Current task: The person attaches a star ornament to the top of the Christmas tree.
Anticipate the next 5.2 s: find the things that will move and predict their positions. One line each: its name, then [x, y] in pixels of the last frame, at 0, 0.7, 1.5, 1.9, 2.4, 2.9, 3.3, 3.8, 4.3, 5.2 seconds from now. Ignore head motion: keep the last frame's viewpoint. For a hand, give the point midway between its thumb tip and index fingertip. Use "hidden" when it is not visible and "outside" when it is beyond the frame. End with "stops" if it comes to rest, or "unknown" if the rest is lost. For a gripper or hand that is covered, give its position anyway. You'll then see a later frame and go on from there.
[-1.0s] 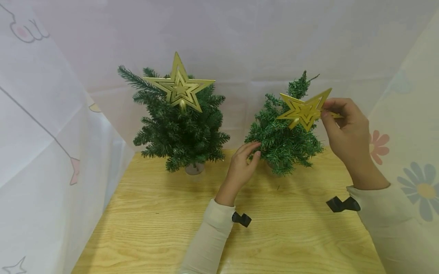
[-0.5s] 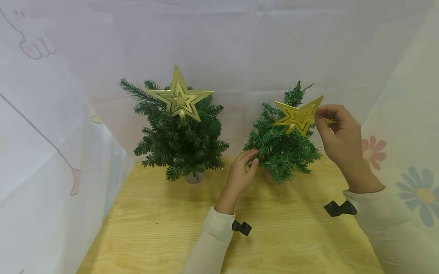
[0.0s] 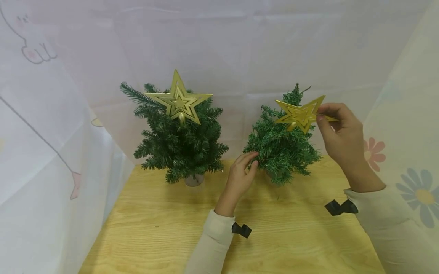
gold star tree topper: [301, 116] [300, 114] [302, 100] [306, 96] [309, 85] [310, 78] [313, 73] [315, 70] [314, 70] [313, 64]
right hand: [314, 113] [312, 113] [317, 97] [318, 93] [321, 84] [323, 77] [325, 71] [328, 67] [326, 66] [326, 57]

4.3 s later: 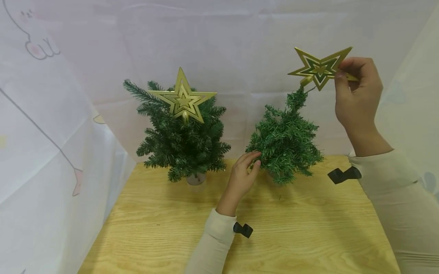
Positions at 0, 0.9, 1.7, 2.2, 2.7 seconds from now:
gold star tree topper: [320, 69] [319, 64] [308, 68] stops
right hand: [333, 66] [333, 57] [319, 57] [318, 58] [318, 60]

